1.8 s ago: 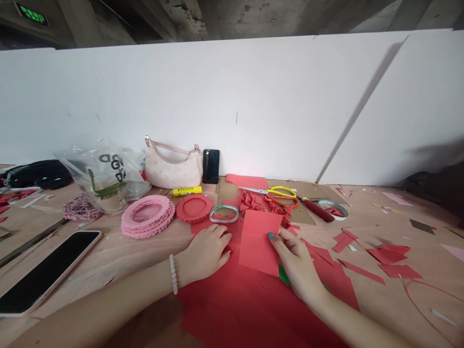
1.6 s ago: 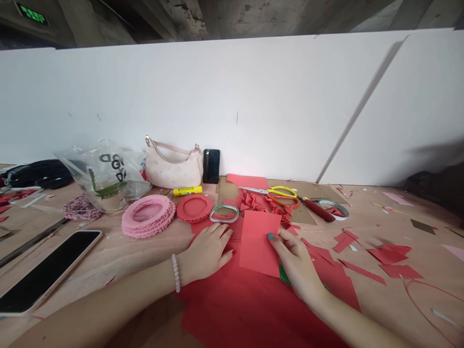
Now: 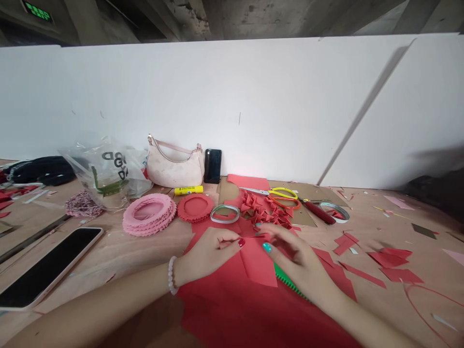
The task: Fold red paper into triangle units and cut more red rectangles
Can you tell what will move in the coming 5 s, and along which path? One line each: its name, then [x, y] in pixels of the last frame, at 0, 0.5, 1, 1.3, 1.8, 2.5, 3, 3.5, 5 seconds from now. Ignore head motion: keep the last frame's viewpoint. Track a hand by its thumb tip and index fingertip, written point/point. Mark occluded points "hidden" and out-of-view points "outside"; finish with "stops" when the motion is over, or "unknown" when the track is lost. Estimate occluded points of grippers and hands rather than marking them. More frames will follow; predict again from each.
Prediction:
green utility knife: [286, 278] [286, 278] [286, 278] [286, 278] [286, 278] [270, 288] [267, 275] [267, 274] [267, 265]
red paper rectangle: [258, 260] [249, 275] [248, 272] [256, 292] [257, 263] [229, 266] stops
left hand: [243, 240]/[230, 255] [240, 245]/[225, 255] [244, 244]/[228, 256] [249, 258]/[232, 267] [237, 247]/[224, 262] [226, 229]/[235, 217] [236, 271]/[237, 242] unknown
right hand: [266, 244]/[258, 229] [258, 250]/[252, 258] [258, 250]/[256, 259] [256, 251]/[254, 260] [265, 236]/[268, 248] [289, 293]/[291, 290] [278, 282]/[280, 281] [279, 282]/[281, 281] [297, 267]/[271, 262]

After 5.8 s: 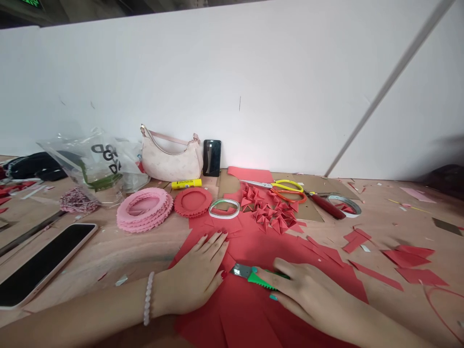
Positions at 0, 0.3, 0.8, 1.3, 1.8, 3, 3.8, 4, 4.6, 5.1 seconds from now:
green utility knife: [259, 277] [263, 273] [262, 274] [260, 274] [253, 272] [250, 265] [252, 259] [256, 270] [267, 270] [277, 261]
red paper rectangle: [226, 263] [226, 263] [226, 263] [226, 263] [226, 263] [226, 263] [226, 263] [226, 263] [204, 260] [200, 237]
right hand: [277, 291]/[253, 271] [283, 284]/[261, 267] [282, 288]/[259, 268] [279, 286]/[256, 267] [271, 283]/[249, 263] [264, 277]/[244, 255] [269, 269]/[249, 251] [274, 280]/[252, 261] [281, 280]/[259, 262] [289, 270]/[267, 253]

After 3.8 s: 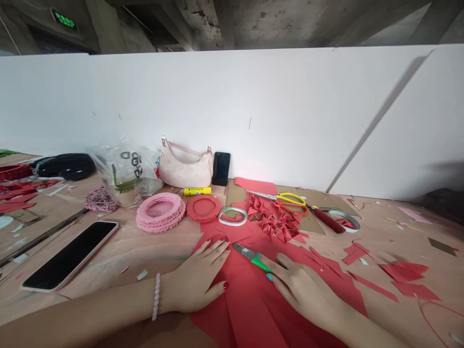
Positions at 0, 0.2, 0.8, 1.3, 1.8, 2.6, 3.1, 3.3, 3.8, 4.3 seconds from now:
green utility knife: [260, 263] [264, 273] [274, 273] [284, 264] [258, 269] [268, 268] [258, 265] [253, 267] [249, 260] [248, 251]
red paper rectangle: [231, 263] [231, 263] [220, 259] [217, 238] [224, 256] [222, 260] stops
left hand: [224, 286]/[233, 251] [220, 280]/[230, 251] [222, 259]/[230, 256] [215, 234]/[219, 237] [214, 264]/[225, 245] [213, 273]/[227, 243] [212, 274]/[227, 244] [211, 265]/[225, 241] [219, 293]/[231, 251] [220, 293]/[229, 254]
right hand: [275, 273]/[257, 256] [280, 284]/[260, 265] [286, 283]/[266, 267] [294, 273]/[274, 257] [270, 278]/[248, 259] [284, 274]/[253, 260] [272, 270]/[248, 256] [271, 274]/[246, 261] [262, 268]/[243, 254] [262, 263]/[247, 246]

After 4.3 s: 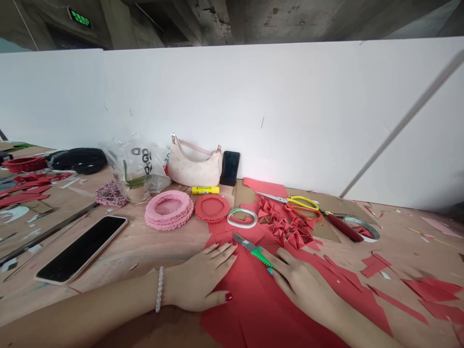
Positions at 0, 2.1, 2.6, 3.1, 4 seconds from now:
green utility knife: [260, 255] [320, 276] stops
small red paper square: hidden [236, 228] [231, 233] [237, 309] [229, 324]
long red paper strip: hidden hidden hidden [358, 337] [332, 333]
left hand: [230, 299]/[240, 257] [237, 228]/[242, 229] [230, 219]/[235, 218] [225, 289]/[238, 293] [226, 303]/[245, 309]

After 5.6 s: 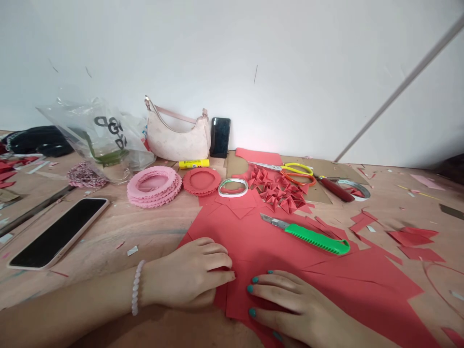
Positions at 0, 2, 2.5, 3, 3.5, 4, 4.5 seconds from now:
small red paper square: [222, 293] [248, 289] [247, 289] hidden hidden hidden hidden
long red paper strip: [319, 285] [308, 291] [300, 285] [300, 282] [328, 266] [317, 275] [295, 268]
left hand: [223, 289]/[236, 283] [242, 299]/[257, 286] [238, 297]/[249, 283] [235, 289]/[249, 278] [237, 262]/[245, 265] unknown

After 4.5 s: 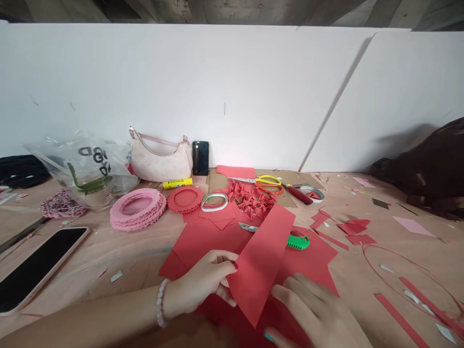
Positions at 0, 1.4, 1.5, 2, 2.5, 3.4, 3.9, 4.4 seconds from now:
long red paper strip: [262, 263] [254, 296] [251, 294] [248, 295] [246, 289] [250, 281] [249, 290] [248, 292]
left hand: [238, 267]/[243, 266] [246, 273]/[242, 295] [245, 270]/[242, 291] [239, 263]/[227, 282] [238, 274]/[221, 282] [242, 280]/[239, 288] [237, 275]/[221, 284] [240, 276]/[222, 286]
right hand: [272, 321]/[266, 291] [264, 265]/[261, 279] [262, 266]/[261, 278] [256, 265]/[251, 277] [258, 265]/[259, 278] [255, 262]/[250, 262] [250, 259]/[250, 270] [249, 259]/[258, 276]

